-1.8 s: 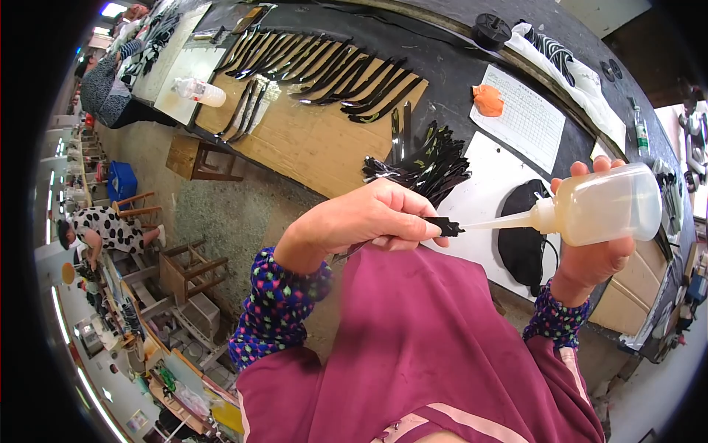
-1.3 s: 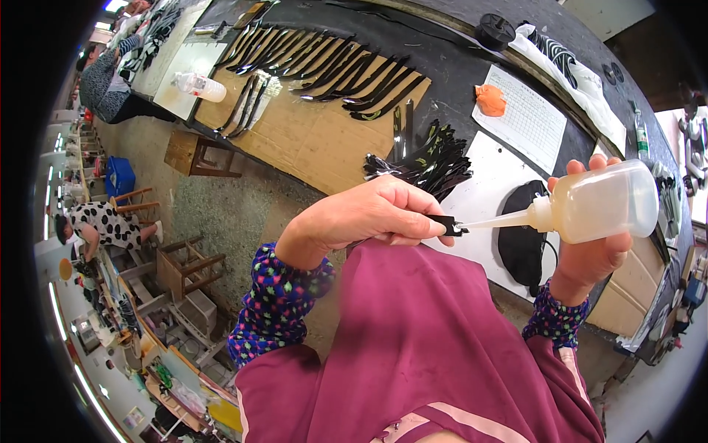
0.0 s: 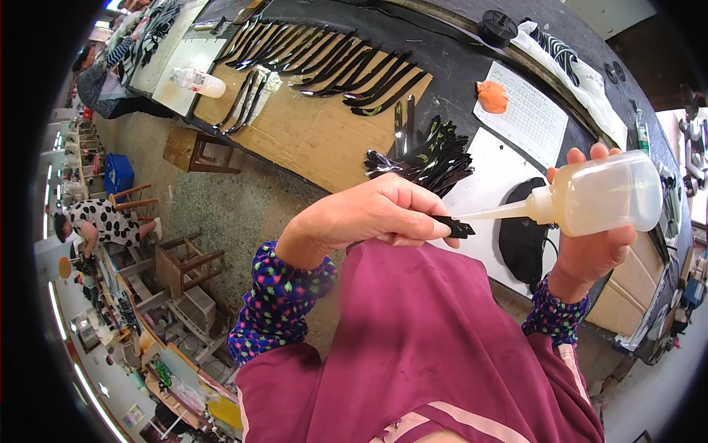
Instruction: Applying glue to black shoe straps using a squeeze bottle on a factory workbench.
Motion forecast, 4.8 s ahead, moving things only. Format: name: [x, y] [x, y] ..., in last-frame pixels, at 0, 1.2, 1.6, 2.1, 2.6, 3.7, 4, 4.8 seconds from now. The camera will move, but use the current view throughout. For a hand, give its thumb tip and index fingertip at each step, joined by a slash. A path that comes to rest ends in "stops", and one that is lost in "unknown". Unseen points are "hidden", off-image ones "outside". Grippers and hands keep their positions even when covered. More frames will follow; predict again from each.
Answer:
translucent glue squeeze bottle: [597, 196] [599, 204] [594, 206] [597, 200] [566, 184] [566, 180] [566, 179] [558, 181]
glossy black shoe strap: [405, 229] [396, 224] [393, 221] [381, 222] [364, 225] [377, 226] [377, 230] [361, 218]
left hand: [441, 232]/[449, 237] [435, 222]/[443, 235] [433, 217]/[442, 229] [413, 216]/[430, 224] [396, 217]/[411, 228] [410, 223]/[424, 232] [410, 230]/[425, 236] [388, 209]/[403, 221]
right hand: [630, 235]/[608, 146] [632, 243]/[607, 153] [626, 243]/[605, 157] [636, 239]/[606, 152] [608, 217]/[578, 141] [609, 212]/[575, 137] [608, 211]/[576, 137] [600, 203]/[570, 145]

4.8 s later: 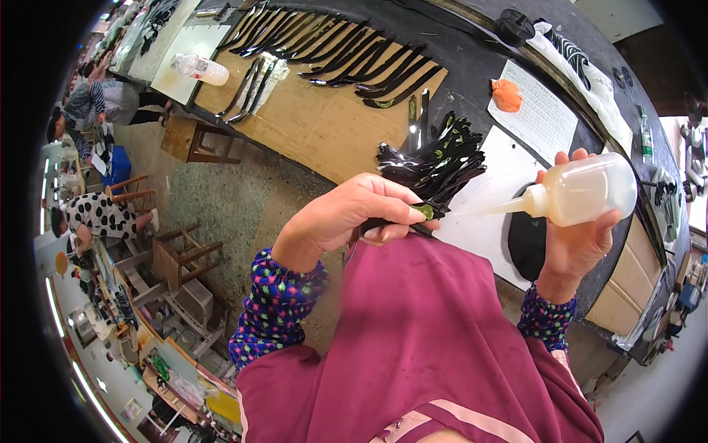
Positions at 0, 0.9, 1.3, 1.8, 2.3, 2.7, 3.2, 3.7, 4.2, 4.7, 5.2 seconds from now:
translucent glue squeeze bottle: [582, 190] [574, 189] [570, 188] [569, 188] [567, 191] [561, 187] [554, 183] [551, 163] [570, 176] [593, 223] [595, 199]
glossy black shoe strap: [387, 220] [382, 222] [380, 223] [380, 229] [379, 234] [380, 237] [357, 231] [254, 112] [264, 101] stops
left hand: [418, 212]/[430, 224] [417, 217]/[428, 228] [411, 217]/[421, 227] [414, 225]/[425, 232] [413, 230]/[421, 238] [413, 231]/[422, 238] [390, 218]/[402, 222] [276, 100]/[268, 105] [300, 78]/[295, 76] [456, 154]/[448, 141] [460, 160]/[446, 127]

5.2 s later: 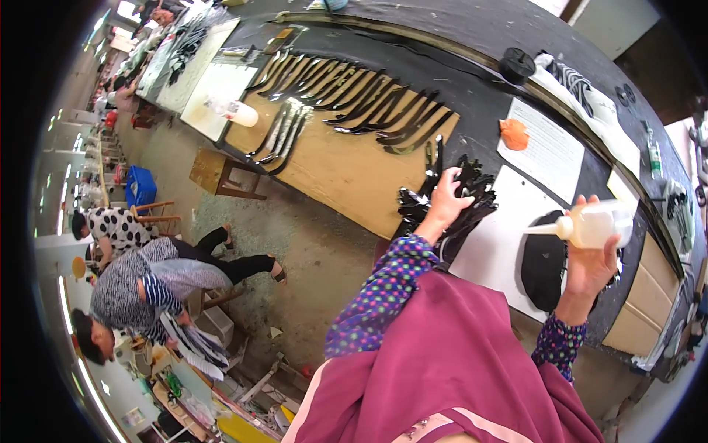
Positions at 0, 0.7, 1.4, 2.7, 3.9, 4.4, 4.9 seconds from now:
translucent glue squeeze bottle: [594, 225] [623, 224] [624, 233] [622, 228] hidden [615, 231] [614, 232]
glossy black shoe strap: [451, 195] [446, 236] [447, 257] [445, 260] [447, 263] [442, 259] [441, 257]
left hand: [473, 199]/[459, 169] [470, 241]/[472, 225] [471, 266]/[480, 247] [467, 268]/[476, 250] [471, 271]/[480, 255] [470, 266]/[479, 250] [465, 263]/[474, 247]
right hand: [619, 236]/[604, 202] [651, 248]/[631, 187] [647, 265]/[631, 185] [652, 260]/[629, 184] unknown

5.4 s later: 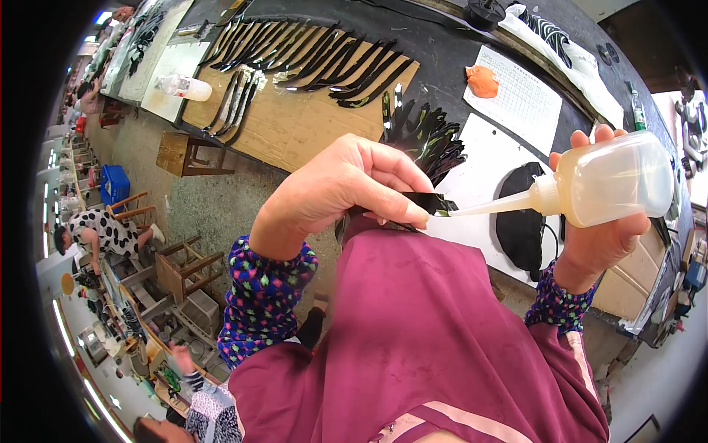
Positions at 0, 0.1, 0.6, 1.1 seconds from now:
translucent glue squeeze bottle: [607, 181] [607, 180] [563, 164] [546, 158]
glossy black shoe strap: [385, 206] [384, 206] [339, 184] [250, 122]
left hand: [407, 212]/[421, 191] [405, 211]/[419, 191] [353, 184]/[363, 166] [268, 103]/[261, 99]
right hand: [644, 222]/[611, 128] [644, 221]/[610, 128] [598, 186]/[568, 119] [577, 157]/[554, 136]

